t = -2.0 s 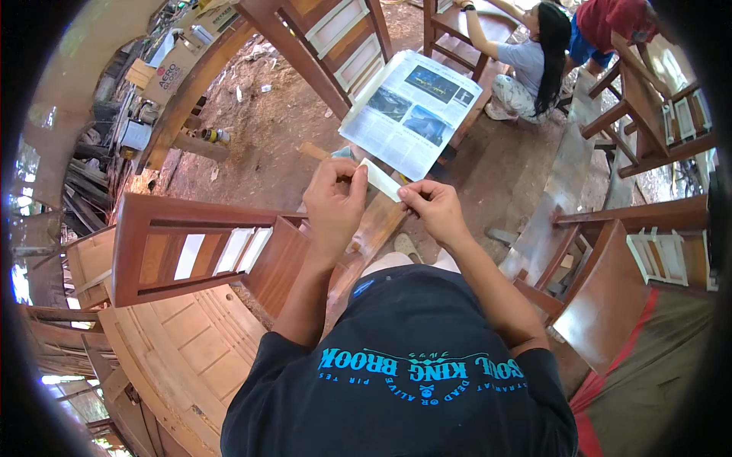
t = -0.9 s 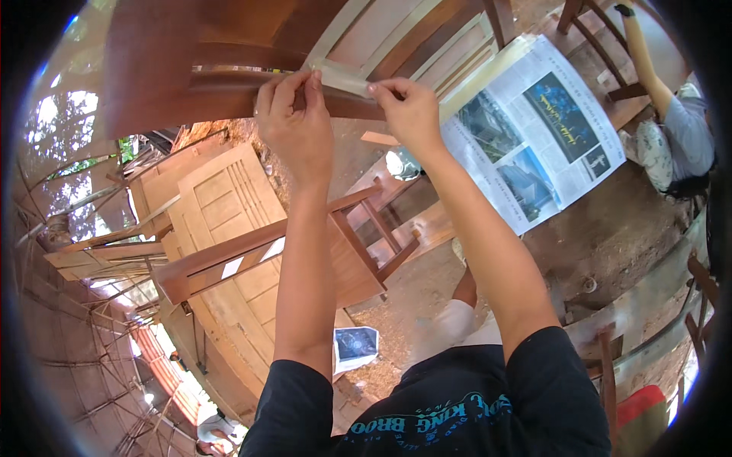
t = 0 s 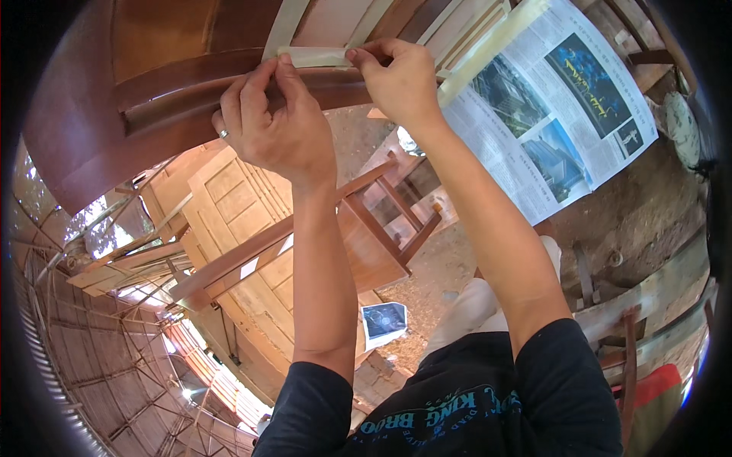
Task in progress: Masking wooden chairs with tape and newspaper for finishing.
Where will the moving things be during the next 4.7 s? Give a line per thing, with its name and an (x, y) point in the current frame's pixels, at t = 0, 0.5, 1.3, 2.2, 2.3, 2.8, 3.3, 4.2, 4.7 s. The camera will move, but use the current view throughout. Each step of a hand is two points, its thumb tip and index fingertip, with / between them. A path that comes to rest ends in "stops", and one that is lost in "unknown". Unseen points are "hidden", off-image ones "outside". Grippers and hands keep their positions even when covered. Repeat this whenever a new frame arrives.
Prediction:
short masking tape strip: (315, 56) (314, 55) (313, 57) (309, 58) (306, 59) (307, 57) (315, 56) (301, 66) (301, 66)
left hand: (284, 62)/(279, 61) (284, 62)/(280, 64) (283, 58)/(276, 63) (285, 47)/(258, 87) (282, 53)/(255, 91) (297, 46)/(264, 80) (305, 47)/(268, 72) (419, 327)/(417, 328) (343, 273)/(347, 271)
right hand: (354, 53)/(360, 54) (352, 51)/(361, 53) (354, 52)/(365, 53) (306, 37)/(356, 44) (314, 45)/(362, 52) (328, 46)/(370, 58) (337, 50)/(379, 72) (386, 22)/(410, 31) (554, 232)/(560, 238)

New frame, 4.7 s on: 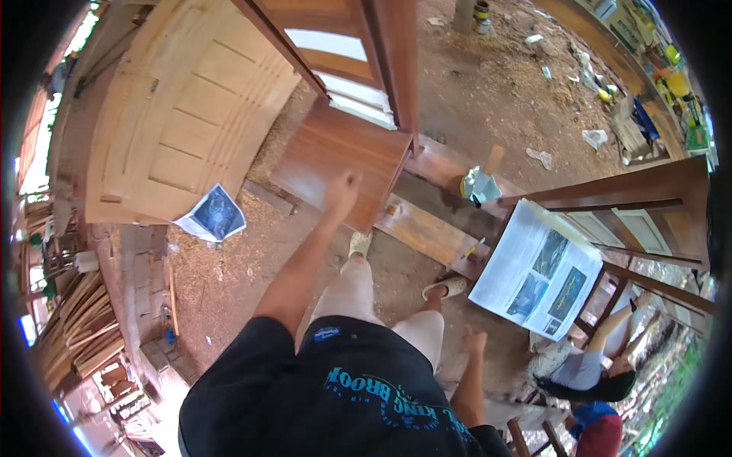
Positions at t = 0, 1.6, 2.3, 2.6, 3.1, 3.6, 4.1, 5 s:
short masking tape strip: hidden (428, 241) (495, 340) (508, 354) (517, 393) (545, 382) (598, 355) (657, 255)
left hand: (359, 172)/(357, 173) (428, 242)/(427, 244) (497, 330)/(497, 328) (506, 347)/(512, 329) (497, 364)/(508, 351) (528, 353)/(528, 347) (605, 329)/(607, 324) (672, 264)/(672, 263)
right hand: (466, 323)/(464, 330) (444, 299)/(459, 292) (502, 352)/(506, 351) (520, 366)/(523, 366) (540, 393)/(539, 384) (570, 409)/(573, 397) (597, 375)/(599, 370) (642, 252)/(638, 251)

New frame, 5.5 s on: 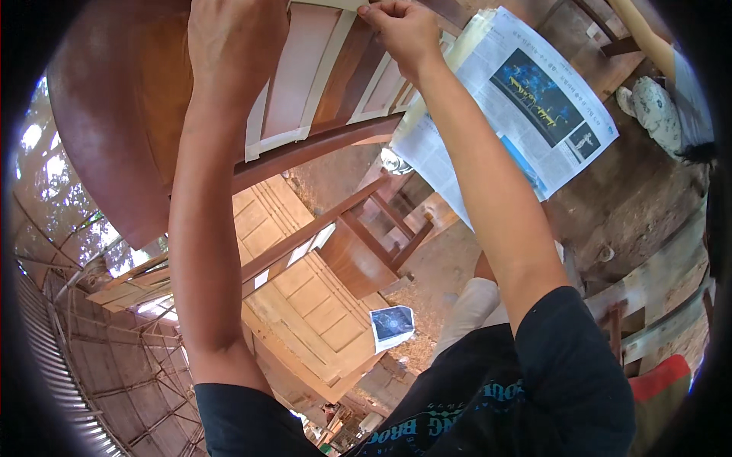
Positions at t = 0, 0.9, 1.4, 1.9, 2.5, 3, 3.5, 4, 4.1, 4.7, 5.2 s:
long masking tape strip: hidden hidden hidden hidden hidden hidden (311, 242) (311, 242) (311, 242) (312, 242) (314, 265)
left hand: outside outside outside (299, 2)/outside (334, 112)/(318, 101) (425, 303)/(424, 304) (311, 244)/(315, 243) (300, 233)/(305, 232) (302, 231)/(307, 230) (308, 251)/(311, 250) (321, 290)/(322, 289)
right hand: (361, 7)/(366, 12) (361, 8)/(362, 15) (378, 1)/(399, 20) (341, 4)/(379, 19) (370, 9)/(401, 15) (552, 181)/(562, 195) (521, 272)/(530, 276) (524, 301)/(531, 306) (516, 304)/(523, 307) (495, 293)/(504, 295) (482, 273)/(493, 274)

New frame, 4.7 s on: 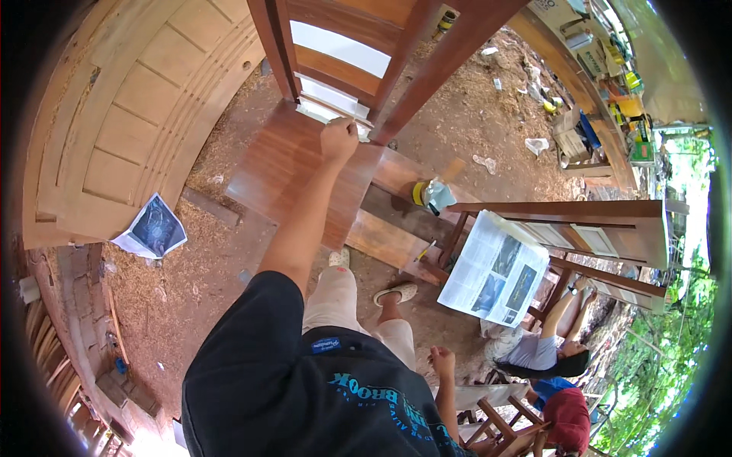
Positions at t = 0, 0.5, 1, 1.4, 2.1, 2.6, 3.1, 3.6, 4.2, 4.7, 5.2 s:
long masking tape strip: (326, 105) (289, 115) (276, 212) (394, 309) (413, 403) (384, 428) (397, 453) (464, 419) (550, 357) (546, 305) (576, 271)
left hand: (351, 118)/(350, 122) (280, 153)/(277, 152) (306, 233)/(299, 235) (399, 329)/(390, 329) (420, 429)/(418, 413) (400, 455)/(415, 456) outside outside (562, 380)/(572, 375) (602, 335)/(608, 328) (612, 294)/(613, 291)
right hand: (431, 343)/(429, 348) (438, 325)/(439, 331) (432, 303)/(435, 305) (410, 353)/(417, 345) (421, 438)/(427, 439) (402, 450)/(408, 451) (405, 455)/(425, 443) (440, 425)/(443, 418) (508, 371)/(512, 343) (533, 329)/(537, 319) (577, 299)/(578, 296)

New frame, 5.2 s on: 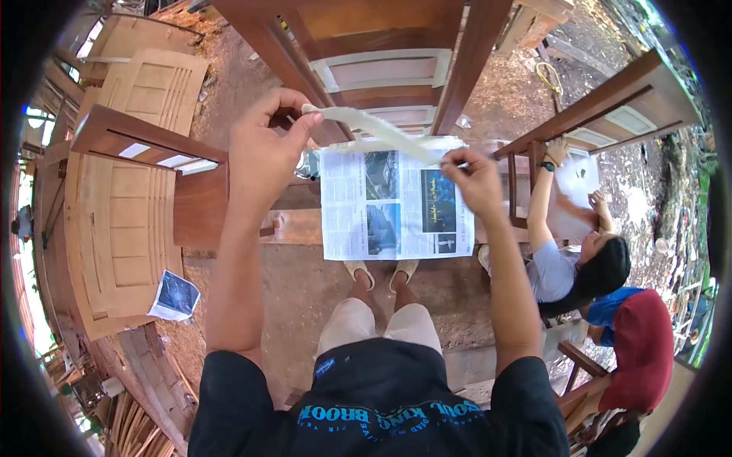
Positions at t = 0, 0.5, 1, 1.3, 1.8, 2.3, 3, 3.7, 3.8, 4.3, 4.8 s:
long masking tape strip: (383, 129) (367, 90) (379, 85) (361, 83) (358, 85) (370, 84) (411, 75) (397, 79) stops
left hand: (318, 113)/(312, 108) (320, 74)/(312, 72) (322, 64)/(309, 68) (321, 62)/(309, 67) (317, 59)/(301, 62) (318, 60)/(304, 66) (316, 60)/(302, 64) (316, 61)/(305, 67) (316, 62)/(304, 66) (315, 62)/(305, 67) (320, 65)/(276, 61)
right hand: (442, 165)/(443, 160) (457, 73)/(464, 71) (448, 55)/(455, 59) (454, 54)/(457, 60) (443, 55)/(451, 57) (446, 54)/(454, 56) (449, 56)/(454, 55) (448, 56)/(455, 57) (443, 57)/(452, 58) (447, 55)/(455, 57) (455, 50)/(467, 73)

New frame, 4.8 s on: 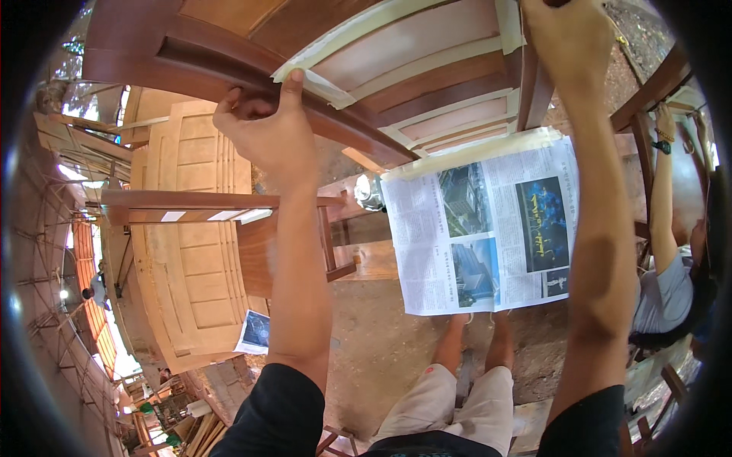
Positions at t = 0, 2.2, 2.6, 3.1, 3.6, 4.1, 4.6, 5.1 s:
long masking tape strip: (377, 16) (389, 4) (373, 5) (353, 3) (353, 3) (353, 3) hidden hidden
left hand: (302, 71)/(241, 91) (292, 67)/(213, 81) (302, 72)/(223, 78) (287, 144)/(234, 122) (339, 375)/(335, 376) (272, 263)/(280, 266) (260, 201)/(265, 207) (259, 207)/(262, 207)
right hand: outside/(555, 7) outside/(493, 37) (358, 30)/(402, 74) (473, 9)/(478, 62) (369, 37)/(374, 76) (417, 305)/(425, 319) (383, 358)/(390, 369) (377, 352)/(384, 362)

